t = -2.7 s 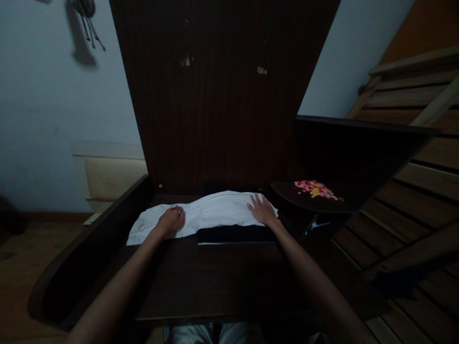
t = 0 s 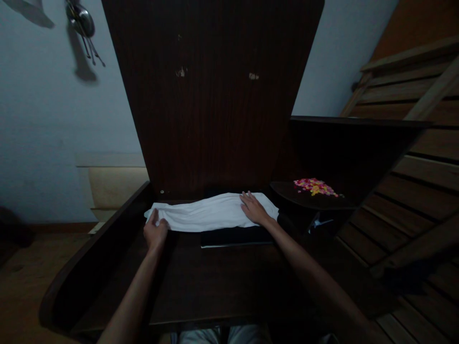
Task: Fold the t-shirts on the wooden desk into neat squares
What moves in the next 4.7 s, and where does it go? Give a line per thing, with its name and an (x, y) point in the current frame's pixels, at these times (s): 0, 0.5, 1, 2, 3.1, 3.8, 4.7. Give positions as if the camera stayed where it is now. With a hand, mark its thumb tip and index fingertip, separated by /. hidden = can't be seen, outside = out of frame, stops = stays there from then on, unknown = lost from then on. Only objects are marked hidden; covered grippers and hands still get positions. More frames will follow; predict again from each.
white t-shirt: (212, 213) (207, 212) (232, 209) (239, 207) (240, 213) stops
left hand: (163, 219)/(155, 210) (169, 204)/(149, 187) (248, 222)/(266, 209) (209, 227)/(216, 220) unknown
right hand: (241, 205)/(239, 196) (225, 200)/(225, 195) (266, 189)/(256, 197) (256, 188)/(258, 189) (261, 208)/(263, 187) (257, 195)/(261, 190) (260, 193)/(265, 190)

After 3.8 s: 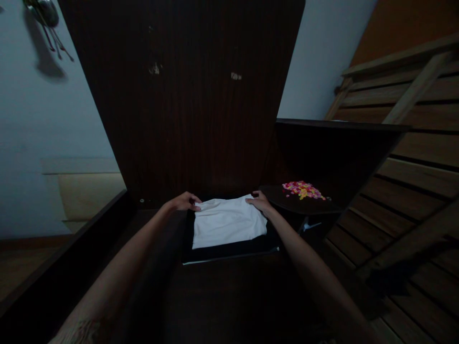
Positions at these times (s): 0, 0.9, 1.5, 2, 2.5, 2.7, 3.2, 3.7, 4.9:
left hand: (199, 210)/(202, 206) (203, 200)/(199, 201) (203, 197)/(202, 199) (202, 203)/(192, 201) (208, 217)/(204, 218) (210, 224)/(201, 211) (206, 231)/(203, 214) (210, 229)/(209, 216) (199, 233)/(197, 216)
right hand: (246, 201)/(250, 195) (249, 198)/(254, 195) (249, 214)/(254, 190) (253, 221)/(252, 209) (254, 240)/(240, 225) (262, 235)/(246, 226) (271, 236)/(261, 235) (236, 244)/(229, 223) (262, 214)/(260, 217)

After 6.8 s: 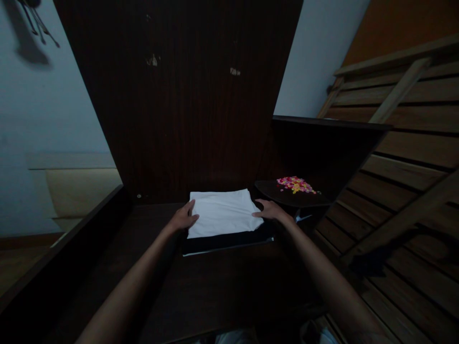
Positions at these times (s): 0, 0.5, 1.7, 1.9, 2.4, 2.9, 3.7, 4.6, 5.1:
left hand: (196, 216)/(193, 202) (214, 206)/(211, 197) (217, 235)/(213, 217) (209, 261)/(212, 239) (188, 301)/(201, 274) (190, 306)/(202, 273) stops
right hand: (254, 216)/(254, 199) (228, 201)/(230, 193) (231, 218)/(233, 207) (235, 243)/(230, 226) (218, 300)/(205, 277) (218, 306)/(206, 275) stops

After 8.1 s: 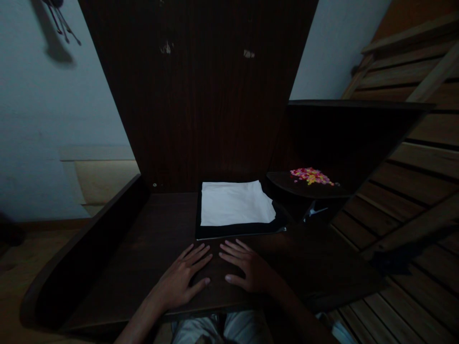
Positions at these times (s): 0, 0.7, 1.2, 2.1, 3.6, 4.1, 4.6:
white t-shirt: (235, 203) (235, 203) (235, 203) (235, 203) (226, 196) (167, 156) (166, 212)
right hand: (228, 282)/(218, 256) (228, 282)/(218, 256) (225, 276)/(219, 259) (202, 197)/(201, 188) (211, 137)/(213, 142) (185, 86)/(183, 94) (174, 212)/(181, 207)

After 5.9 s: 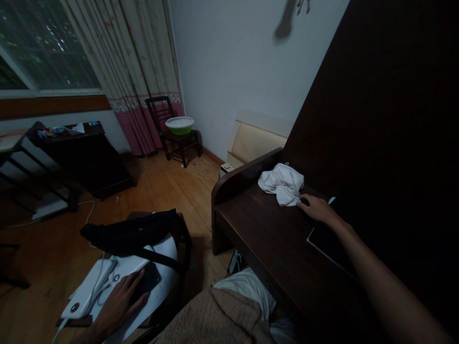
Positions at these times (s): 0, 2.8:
black t-shirt: (351, 229) (305, 186)
right hand: (296, 202)/(296, 199) (336, 181)/(341, 191)

